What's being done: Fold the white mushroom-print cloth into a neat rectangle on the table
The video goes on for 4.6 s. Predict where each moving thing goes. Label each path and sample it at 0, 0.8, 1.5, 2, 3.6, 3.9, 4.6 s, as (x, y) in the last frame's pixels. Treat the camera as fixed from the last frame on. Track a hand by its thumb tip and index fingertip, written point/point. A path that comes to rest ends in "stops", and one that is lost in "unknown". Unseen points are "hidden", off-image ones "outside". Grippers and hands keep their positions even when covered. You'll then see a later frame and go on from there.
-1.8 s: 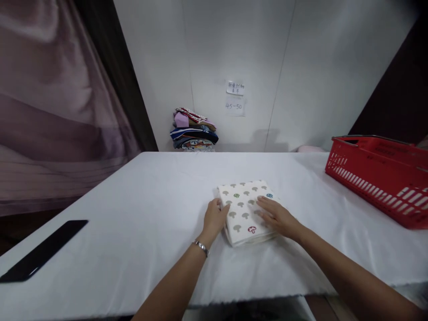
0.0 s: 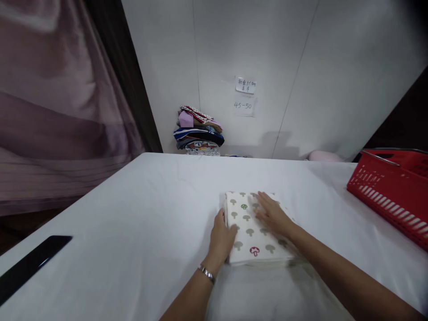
white mushroom-print cloth: (257, 226) (258, 228) (265, 228) (262, 246) (261, 240) stops
left hand: (233, 225)/(222, 209) (232, 231)/(229, 217) (231, 227)/(228, 213) (230, 204)/(227, 195) (229, 235)/(223, 225) (244, 241)/(224, 224) (241, 244)/(227, 224)
right hand: (256, 210)/(256, 196) (223, 212)/(221, 198) (262, 201)/(266, 196) unknown

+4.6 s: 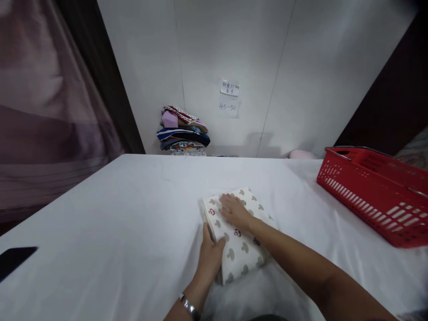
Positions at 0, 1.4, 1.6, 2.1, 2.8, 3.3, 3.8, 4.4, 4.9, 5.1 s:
white mushroom-print cloth: (241, 232) (243, 225) (236, 202) (234, 210) stops
left hand: (223, 237)/(211, 220) (216, 209)/(203, 200) (212, 189)/(199, 186) (214, 203)/(202, 198) (214, 226)/(207, 224) (212, 233)/(209, 239) (210, 234)/(209, 237) (209, 236)/(207, 243) (210, 214)/(203, 207) (216, 204)/(208, 197)
right hand: (220, 210)/(218, 200) (266, 210)/(268, 198) (258, 196)/(263, 188) (256, 207)/(262, 197) (239, 233)/(236, 215) (213, 208)/(212, 195) (213, 197)/(212, 189) (210, 195)/(210, 187) stops

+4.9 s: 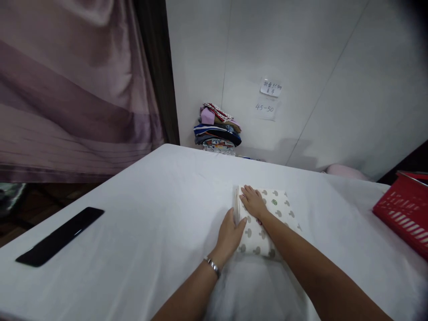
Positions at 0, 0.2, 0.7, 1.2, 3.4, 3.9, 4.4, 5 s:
white mushroom-print cloth: (266, 220) (266, 222) (267, 221) (266, 221) (271, 218) (280, 219) (251, 221) (255, 222)
left hand: (244, 219)/(235, 209) (250, 210)/(240, 200) (249, 214)/(239, 199) (246, 214)/(238, 199) (241, 206)/(234, 198) (255, 214)/(247, 203) (220, 200)/(219, 191) (278, 275)/(279, 246)
right hand: (241, 197)/(241, 189) (242, 196)/(241, 190) (243, 196)/(241, 190) (242, 195)/(240, 189) (279, 193)/(288, 197) (305, 223)/(306, 229) (281, 247)/(274, 244) (289, 260)/(280, 256)

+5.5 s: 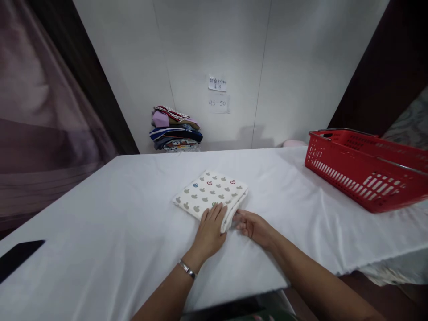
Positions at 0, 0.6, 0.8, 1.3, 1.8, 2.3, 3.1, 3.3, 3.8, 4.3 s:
white mushroom-print cloth: (211, 197) (211, 193) (211, 193) (213, 196) (214, 197) (214, 196) (213, 188) (213, 188) (210, 188) (229, 219)
left hand: (220, 230)/(227, 208) (215, 210)/(216, 199) (215, 211)/(216, 198) (215, 219)/(219, 206) (218, 224)/(225, 212) (216, 227)/(224, 207) (210, 197)/(212, 176) (209, 187)/(208, 168) (196, 167)/(183, 141) (205, 187)/(196, 186)
right hand: (240, 213)/(234, 211) (243, 214)/(239, 212) (236, 213)/(231, 212) (230, 216)/(226, 214) (229, 219)/(227, 217) (229, 217)/(226, 215) (244, 202)/(252, 188) (243, 199)/(250, 179) (254, 186)/(258, 165) (245, 184)/(249, 179)

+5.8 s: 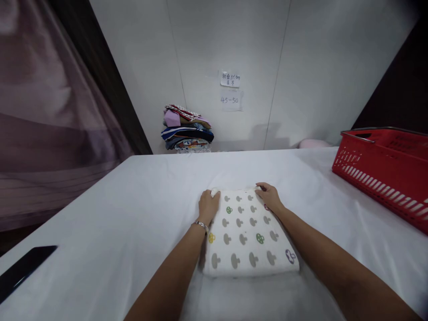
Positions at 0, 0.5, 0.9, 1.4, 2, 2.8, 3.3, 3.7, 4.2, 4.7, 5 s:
white mushroom-print cloth: (245, 232) (246, 232) (246, 231) (247, 232) (246, 232) (246, 232) (244, 229) (242, 230) (246, 230) (218, 227) (214, 224)
left hand: (218, 192)/(215, 194) (228, 194)/(230, 191) (228, 190)/(228, 193) (228, 188)/(226, 193) (227, 188)/(226, 192) (233, 197)/(231, 190) (231, 213)/(226, 201) (231, 212)/(227, 200) (218, 227)/(209, 213) (195, 208)/(190, 212) (196, 199)/(189, 202)
right hand: (257, 190)/(255, 185) (255, 191)/(251, 190) (255, 188)/(253, 191) (249, 188)/(250, 191) (238, 196)/(236, 188) (236, 204)/(235, 191) (237, 204)/(236, 192) (239, 218)/(237, 204) (269, 222)/(268, 208) (264, 216)/(262, 204) (250, 209)/(248, 201)

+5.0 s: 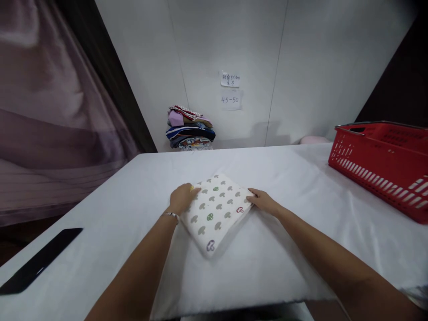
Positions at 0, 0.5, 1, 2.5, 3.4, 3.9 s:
left hand: (198, 188)/(192, 192) (214, 213)/(213, 206) (216, 228)/(218, 220) (218, 231)/(218, 219) (217, 230)/(218, 220) (227, 227)/(227, 215)
right hand: (247, 197)/(246, 190) (256, 212)/(249, 204) (253, 211)/(245, 209) (252, 206)/(245, 205) (253, 213)/(244, 209) (247, 214)/(241, 211)

